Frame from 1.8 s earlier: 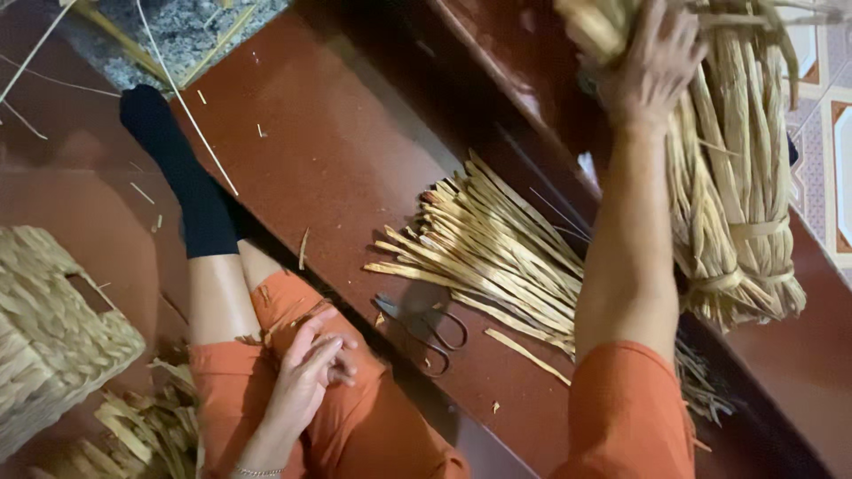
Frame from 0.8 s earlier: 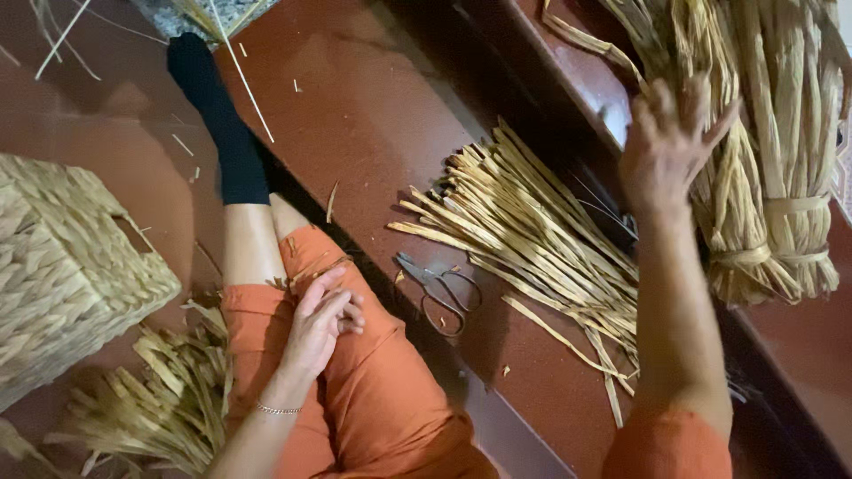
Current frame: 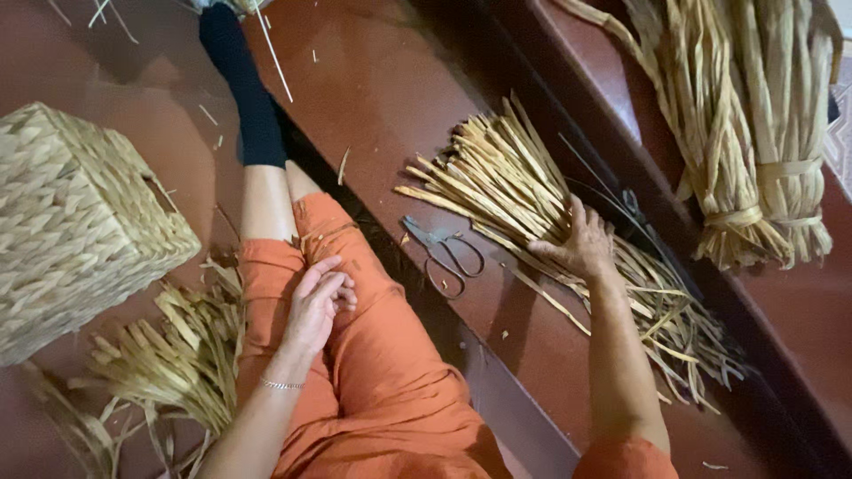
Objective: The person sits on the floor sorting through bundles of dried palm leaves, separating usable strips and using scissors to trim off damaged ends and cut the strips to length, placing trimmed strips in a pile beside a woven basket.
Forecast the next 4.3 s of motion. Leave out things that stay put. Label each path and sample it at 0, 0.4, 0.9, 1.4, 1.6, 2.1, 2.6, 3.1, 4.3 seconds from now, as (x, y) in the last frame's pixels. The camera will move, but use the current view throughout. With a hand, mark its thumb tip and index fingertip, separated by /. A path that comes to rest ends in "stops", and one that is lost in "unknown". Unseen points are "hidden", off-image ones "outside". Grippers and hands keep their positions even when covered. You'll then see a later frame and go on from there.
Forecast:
bundle of trimmed dried leaf strips: (572, 242) (572, 240) (565, 235) (564, 237) (572, 240) (572, 241) (570, 247) (574, 243) (610, 208)
single long dried leaf strip: (566, 313) (566, 313) (566, 313) (566, 313) (566, 313) (566, 313) (566, 313) (570, 333) (504, 283)
left hand: (335, 277)/(338, 261) (334, 275)/(336, 260) (337, 270)/(340, 256) (337, 273)/(339, 259) (338, 274)/(340, 260) (458, 312)/(464, 302) (494, 317)/(525, 292) (494, 299)/(492, 297) (483, 306)/(469, 284)
right hand: (529, 251)/(574, 192) (526, 239)/(551, 213) (492, 223)/(492, 224) (471, 208)/(473, 207) (478, 221)/(493, 218) (546, 235)/(599, 204) (535, 273)/(582, 208) (541, 261)/(573, 217) (594, 227)/(619, 204)

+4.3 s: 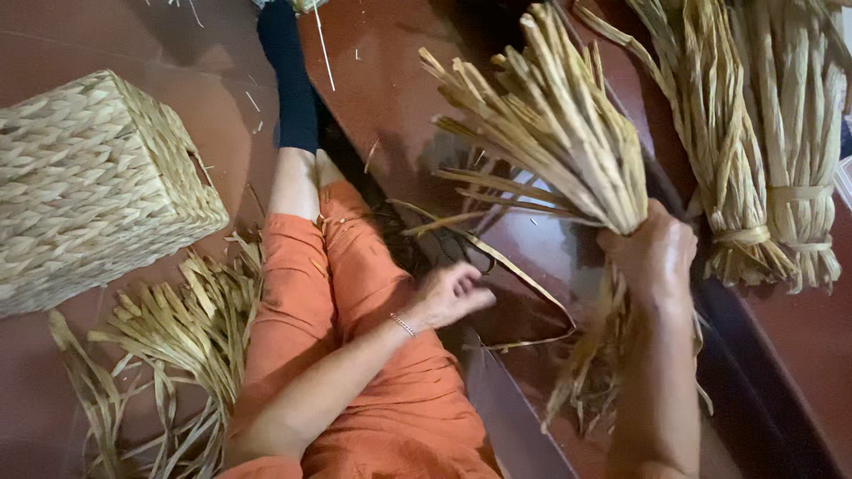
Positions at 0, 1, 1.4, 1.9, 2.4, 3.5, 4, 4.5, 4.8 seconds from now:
bundle of trimmed dried leaf strips: (619, 213) (363, 335) (342, 355) (305, 350) (299, 331) (221, 340) outside (241, 398) (292, 371)
left hand: (487, 302)/(476, 282) (276, 332)/(326, 271) (315, 339)/(332, 295) (319, 373)/(316, 314) (325, 365)/(362, 333) (148, 314)/(171, 297) outside (288, 389)/(295, 366) (341, 371)/(336, 358)
right hand: (602, 232)/(628, 213) (409, 368)/(407, 324) (356, 410)/(371, 279) (287, 427)/(292, 287) (267, 385)/(271, 277) (326, 408)/(333, 379) (430, 314)/(432, 303) (491, 288)/(455, 270) (486, 286)/(452, 258)

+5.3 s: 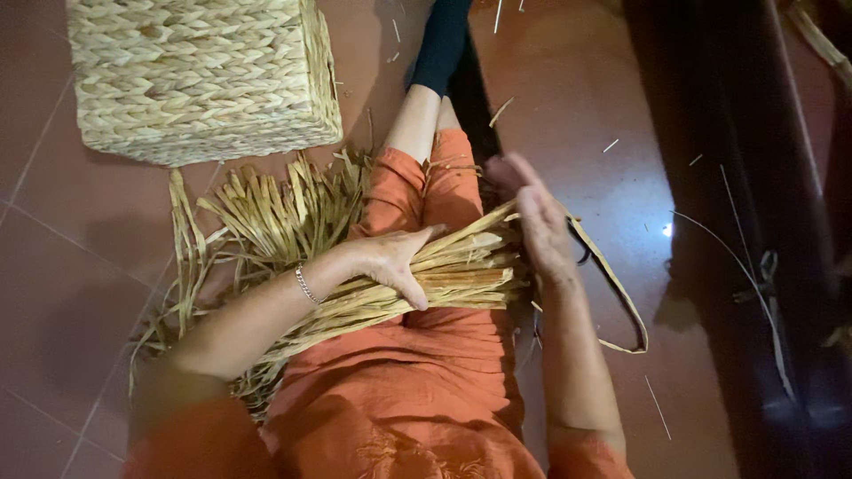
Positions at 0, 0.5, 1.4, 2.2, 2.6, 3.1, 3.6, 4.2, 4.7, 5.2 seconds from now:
bundle of trimmed dried leaf strips: (366, 293) (373, 291) (381, 285) (364, 285) (358, 286) (364, 280) (363, 268) (356, 269) (350, 266) (354, 249)
single long dried leaf strip: (612, 277) (612, 277) (612, 277) (612, 277) (612, 277) (612, 277) (612, 277) (612, 277) (612, 277) (601, 258)
left hand: (420, 310)/(447, 223) (440, 282)/(441, 221) (459, 253)/(450, 209) (475, 264)/(467, 202) (466, 351)/(491, 238) (460, 337)/(485, 233) (446, 288)/(456, 189) (455, 285)/(446, 199) (443, 251)/(431, 225) (420, 223)/(418, 191)
right hand: (528, 186)/(514, 157) (577, 196)/(538, 180) (553, 213)/(517, 177) (576, 214)/(539, 179) (550, 251)/(512, 221) (531, 243)/(507, 211) (570, 231)/(527, 196) (525, 215)/(492, 186) (527, 199)/(488, 171) (567, 203)/(570, 201)

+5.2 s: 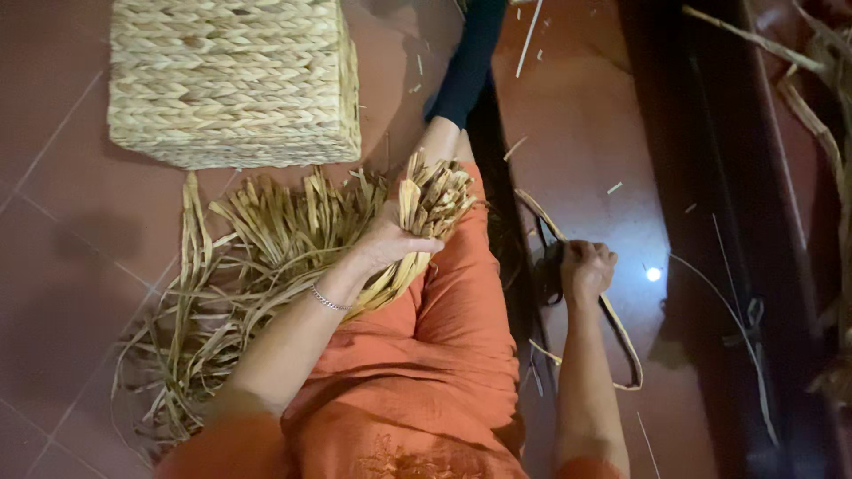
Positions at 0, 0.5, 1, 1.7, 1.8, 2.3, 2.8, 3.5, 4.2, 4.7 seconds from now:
bundle of trimmed dried leaf strips: (373, 266) (362, 266) (359, 274) (350, 261) (355, 268) (356, 287) (352, 271) (362, 274) stops
single long dried leaf strip: (602, 295) (507, 239) (506, 261) (486, 293) (495, 295) (489, 276) (468, 234) (477, 268) (482, 264) (483, 274)
left hand: (438, 246)/(439, 216) (462, 263)/(462, 233) (464, 282)/(480, 216) (447, 225)/(451, 212) (450, 249)/(459, 238) (472, 303)/(479, 299) (466, 260)/(456, 227) (463, 277)/(473, 257) (460, 280)/(478, 258) (462, 281)/(482, 248)
right hand: (571, 241)/(574, 239) (493, 230)/(486, 227) (490, 238)/(486, 229) (505, 310)/(513, 311) (519, 301)/(514, 300) (502, 252)/(509, 248) (497, 259)/(491, 270) (501, 299)/(483, 280) (492, 296)/(493, 277) (490, 264)/(495, 260)

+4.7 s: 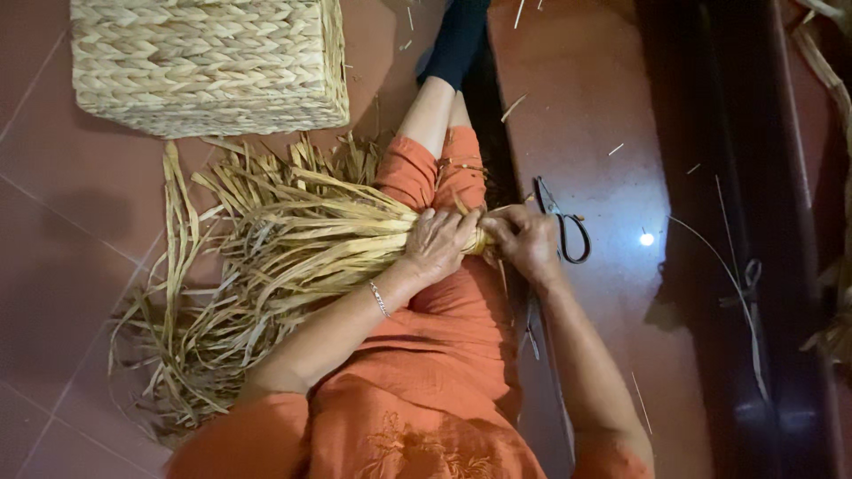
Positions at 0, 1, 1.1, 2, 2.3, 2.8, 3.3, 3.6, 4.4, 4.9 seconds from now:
bundle of trimmed dried leaf strips: (359, 239) (364, 229) (365, 228) (367, 226) (364, 230) (360, 235) (362, 232) (362, 232) (359, 229) (386, 219)
single long dried leaf strip: (479, 233) (489, 220) (490, 218) (492, 209) (491, 211) (486, 225) (486, 233) (485, 240) (489, 204) (504, 162)
left hand: (458, 242)/(477, 207) (494, 223)/(499, 218) (492, 218)/(493, 218) (477, 223)/(480, 198) (478, 216)/(478, 201) (479, 223)/(476, 212) (474, 229)/(465, 230) (468, 220)/(460, 218) (413, 245)/(424, 186) (418, 270)/(392, 153)
right hand: (486, 222)/(491, 218) (493, 203)/(495, 195) (496, 193)/(502, 178) (492, 217)/(500, 208) (494, 217)/(501, 197) (494, 223)/(485, 230) (501, 231)/(506, 242) (504, 242)/(514, 252) (453, 288)/(453, 263) (443, 205)/(442, 172)

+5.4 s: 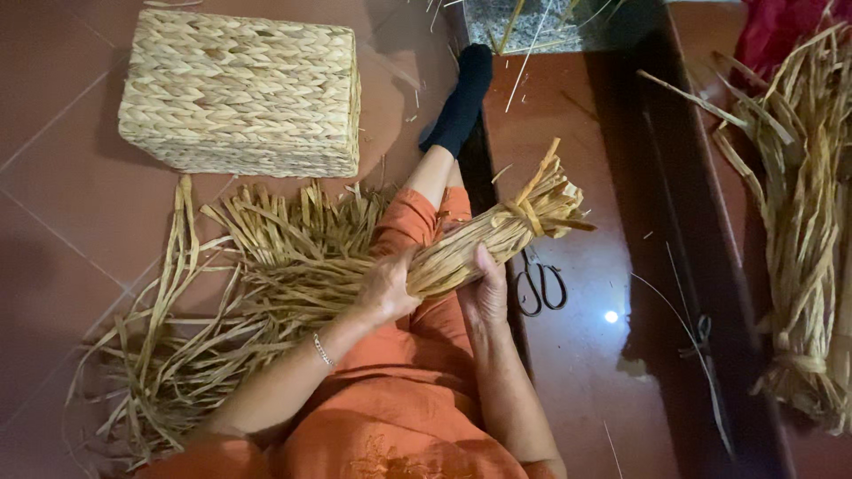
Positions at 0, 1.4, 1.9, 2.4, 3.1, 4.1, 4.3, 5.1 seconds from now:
bundle of trimmed dried leaf strips: (406, 273) (502, 238) (683, 251) outside outside (839, 222) (762, 148) hidden
single long dried leaf strip: (524, 216) (645, 297) hidden hidden hidden hidden hidden hidden
left hand: (419, 292)/(413, 244) (432, 315)/(432, 262) (460, 306)/(471, 289) (447, 303)/(455, 289) (435, 314)/(443, 305) (424, 287)/(429, 282) (400, 265)/(401, 260) (301, 262)/(235, 264)
right hand: (481, 249)/(473, 225) (523, 234)/(549, 223) outside (844, 315)/outside (834, 403)/outside (801, 312)/(822, 273) (770, 290)/(790, 273) (540, 291)/(551, 284)

